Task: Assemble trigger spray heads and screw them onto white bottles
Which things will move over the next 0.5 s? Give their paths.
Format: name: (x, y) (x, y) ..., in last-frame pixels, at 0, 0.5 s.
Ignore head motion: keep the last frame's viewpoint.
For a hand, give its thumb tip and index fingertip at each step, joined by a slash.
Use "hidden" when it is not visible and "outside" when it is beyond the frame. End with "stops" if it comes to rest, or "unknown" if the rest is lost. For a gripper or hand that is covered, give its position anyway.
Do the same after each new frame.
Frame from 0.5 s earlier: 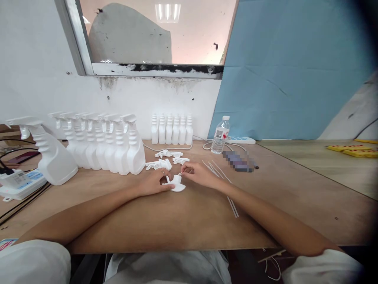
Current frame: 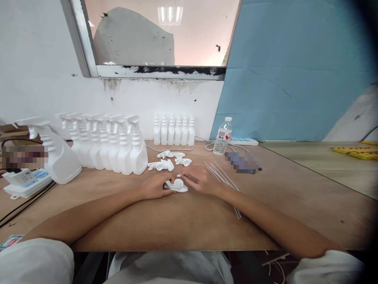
right hand: (185, 179)/(180, 180) (182, 188)/(179, 186)

